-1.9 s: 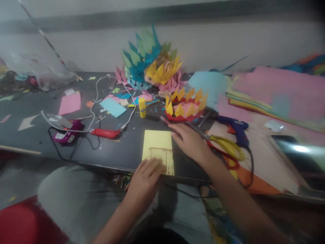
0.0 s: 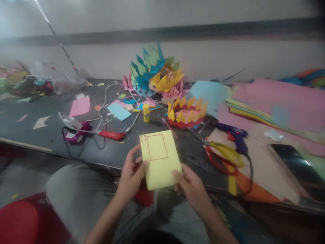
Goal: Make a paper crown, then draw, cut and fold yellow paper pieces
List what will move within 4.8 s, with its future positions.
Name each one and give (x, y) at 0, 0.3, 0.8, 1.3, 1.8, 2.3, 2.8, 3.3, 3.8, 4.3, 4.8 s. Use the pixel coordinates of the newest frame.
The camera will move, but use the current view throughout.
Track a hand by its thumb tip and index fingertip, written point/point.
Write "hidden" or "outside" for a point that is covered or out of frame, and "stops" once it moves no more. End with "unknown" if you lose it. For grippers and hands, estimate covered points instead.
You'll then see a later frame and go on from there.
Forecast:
yellow paper with red rectangle: (161, 159) (161, 183) (162, 158) (161, 154) (163, 156) (154, 159) (154, 161) (152, 164) (162, 159) stops
clear plastic ruler: (194, 159) (194, 159) (194, 159) (194, 159) (194, 159) (194, 159) (194, 159) (179, 153) (166, 153) (165, 153) (163, 153)
red and yellow scissors: (215, 150) (215, 150) (215, 149) (216, 147) (226, 153) (225, 154) stops
left hand: (148, 160)/(140, 145) (145, 170)/(147, 169) (152, 159)/(145, 135) (154, 133)/(154, 138) (154, 131)/(155, 136) (147, 142)/(149, 141) (152, 169)/(150, 152) (162, 194)/(149, 159) (161, 173)/(161, 162) (164, 169)/(164, 161) (161, 171)/(164, 164)
right hand: (172, 170)/(168, 167) (179, 182)/(170, 176) (219, 156)/(221, 151) (217, 151)/(220, 147) (224, 157)/(227, 149) unknown

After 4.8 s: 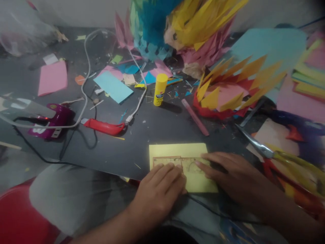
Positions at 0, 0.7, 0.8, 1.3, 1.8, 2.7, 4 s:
pinkish-red pen: (195, 117) (195, 117) (195, 117) (195, 117) (195, 117) (180, 125) (222, 150)
clear plastic ruler: (188, 165) (185, 165) (184, 165) (185, 165) (187, 167) (184, 173) (179, 169)
left hand: (182, 188)/(186, 178) (179, 188)/(184, 178) (179, 188)/(183, 178) (179, 188)/(183, 178) (183, 190)/(185, 172) stops
right hand: (215, 171)/(196, 167) (213, 173)/(196, 169) (212, 172)/(196, 168) (211, 172)/(196, 168) (205, 176)/(196, 166) (176, 127)/(172, 124) (196, 145)/(187, 150)

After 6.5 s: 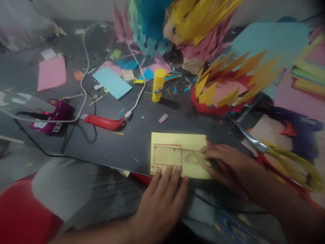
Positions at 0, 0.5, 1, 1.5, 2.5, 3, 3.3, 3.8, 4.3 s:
yellow paper with red rectangle: (181, 155) (181, 141) stops
pinkish-red pen: hidden (223, 163) (223, 163) (224, 164) (221, 162) (222, 150) (220, 150) (217, 152) (189, 147)
clear plastic ruler: hidden (189, 148) (188, 156) stops
left hand: (181, 194)/(187, 176) (193, 189)/(188, 163) (170, 169)/(172, 157) (162, 156)/(162, 142) (178, 174)/(181, 163) (175, 177)/(181, 162) stops

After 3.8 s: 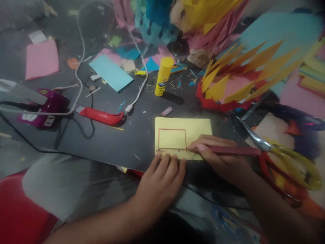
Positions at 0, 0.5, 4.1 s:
yellow paper with red rectangle: (184, 138) (184, 138) (179, 143)
pinkish-red pen: (225, 150) (195, 145) (259, 170)
clear plastic ruler: (190, 155) (191, 156) (214, 133)
left hand: (179, 174)/(184, 160) (178, 174)/(183, 160) (208, 190)/(200, 168)
right hand: (196, 143)/(191, 153) (173, 142)/(170, 154) (230, 150)/(236, 149)

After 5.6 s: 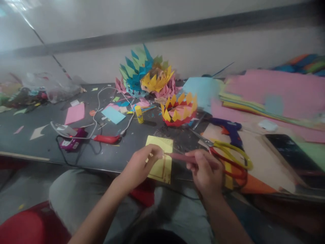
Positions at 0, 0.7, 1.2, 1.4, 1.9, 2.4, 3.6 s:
yellow paper with red rectangle: (159, 158) (159, 158) (159, 158) (159, 158) (159, 158) (154, 157) (149, 149)
pinkish-red pen: (192, 159) (188, 176) (141, 131) (141, 126) (138, 127) stops
red and yellow scissors: (219, 151) (219, 151) (219, 151) (217, 151) (223, 139) (175, 153) hidden
small translucent pink pen cap: (160, 154) (167, 171) hidden hidden hidden hidden hidden
left hand: (158, 155)/(160, 155) (161, 172)/(171, 171) (134, 135)/(134, 134) (139, 135)/(136, 135) (152, 163)/(143, 157) (156, 168)/(166, 191) (132, 162)/(136, 160)
right hand: (195, 150)/(184, 155) (188, 174)/(181, 178) (211, 153)/(212, 150) (218, 153)/(222, 146) (217, 153)/(226, 143) (177, 160)/(175, 149) unknown

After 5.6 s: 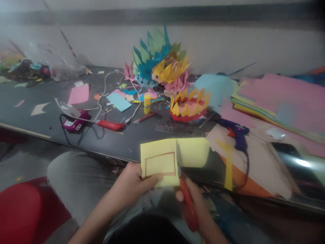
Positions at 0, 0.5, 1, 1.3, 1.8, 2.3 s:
yellow paper with red rectangle: (160, 163) (155, 155) (162, 156) (159, 161) (164, 175) (161, 157)
red and yellow scissors: (184, 186) (184, 179) (188, 173) (191, 170) (203, 159) (198, 158)
plain yellow paper piece: (194, 152) (162, 137) stops
left hand: (160, 175)/(162, 181) (157, 162)/(162, 168) (156, 160)/(147, 142) (156, 165)/(160, 160) (153, 178)/(159, 179) (156, 172)/(160, 170)
right hand: (172, 181)/(167, 179) (181, 179)/(170, 182) unknown

